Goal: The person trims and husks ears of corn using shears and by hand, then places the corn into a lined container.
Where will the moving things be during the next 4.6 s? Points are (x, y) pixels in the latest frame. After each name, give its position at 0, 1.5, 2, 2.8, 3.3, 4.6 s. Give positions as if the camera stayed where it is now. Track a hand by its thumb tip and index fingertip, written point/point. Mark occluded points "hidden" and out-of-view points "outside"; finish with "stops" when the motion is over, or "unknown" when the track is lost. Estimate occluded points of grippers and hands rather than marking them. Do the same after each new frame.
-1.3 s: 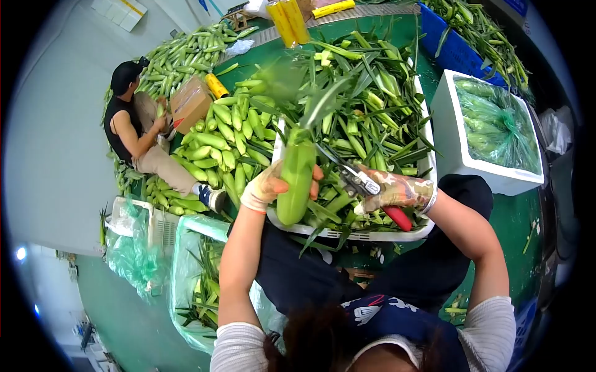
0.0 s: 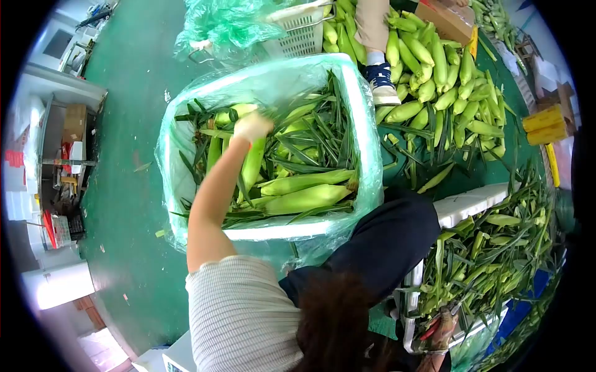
red-handled shears: (441, 322) (470, 327) (482, 339) (497, 316) (465, 314) (472, 312)
green ear of corn: (251, 164) (498, 257) (499, 288) (481, 142) hidden hidden
corn husk leaf: hidden hidden hidden (485, 273) hidden (486, 323)
left hand: (272, 125)/(260, 121) (506, 270)/(521, 240) (488, 304)/(505, 282) (466, 99)/(459, 100) (458, 28)/(469, 35) (488, 260)/(511, 260)
right hand: (447, 307)/(447, 305) (456, 335)/(471, 323) (474, 339)/(472, 338) (501, 304)/(498, 308) (457, 309)/(473, 302) (464, 318)/(485, 298)

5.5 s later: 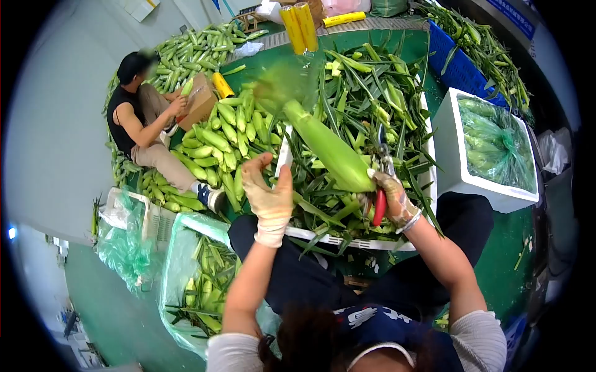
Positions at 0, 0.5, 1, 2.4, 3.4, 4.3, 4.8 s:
red-handled shears: (385, 169) (411, 162) (350, 164) (377, 195) (348, 229) (364, 190) (367, 202)
green ear of corn: (333, 153) (297, 196) (329, 155) hidden hidden hidden hidden
green ear of corn: hidden hidden hidden hidden (214, 277) (319, 183) (309, 180)
left hand: (286, 169)/(265, 154) (270, 150)/(281, 156) (305, 100)/(310, 93) (188, 132)/(196, 126) (217, 296)/(202, 284) (298, 165)/(320, 153) (321, 163)/(319, 153)
right hand: (370, 172)/(362, 170) (399, 162)/(407, 156) (325, 174)/(329, 157) (363, 203)/(368, 187) (342, 251)/(342, 218) (344, 212)/(347, 189) (351, 222)/(362, 195)

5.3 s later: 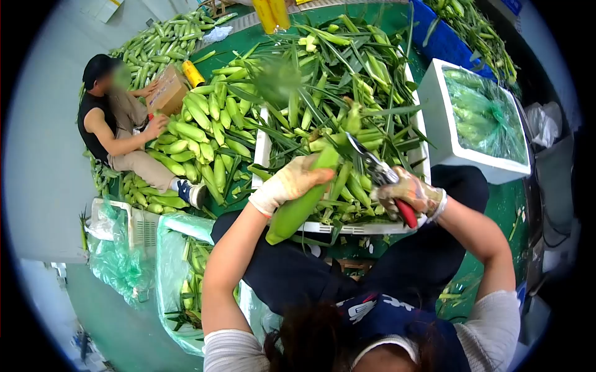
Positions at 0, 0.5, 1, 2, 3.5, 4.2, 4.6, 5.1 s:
red-handled shears: (384, 177) (368, 185) (375, 196) (299, 199) (345, 189) (328, 166) (336, 144) (387, 162)
green ear of corn: hidden hidden (218, 272) (241, 172) (287, 141) (271, 153) (264, 149) (195, 151)
left hand: (332, 174)/(333, 173) (168, 134)/(172, 125) (188, 244)/(190, 244) (254, 129)/(249, 116) (233, 137)/(244, 132) (217, 128)/(234, 130) (213, 131)/(225, 133) (164, 158)/(172, 162)
right hand: (378, 193)/(381, 194) (362, 196)/(360, 195) (366, 199)/(368, 193) (279, 222)/(278, 204) (329, 204)/(355, 163) (312, 177)/(327, 160) (325, 163)/(324, 172) (366, 168)/(371, 160)

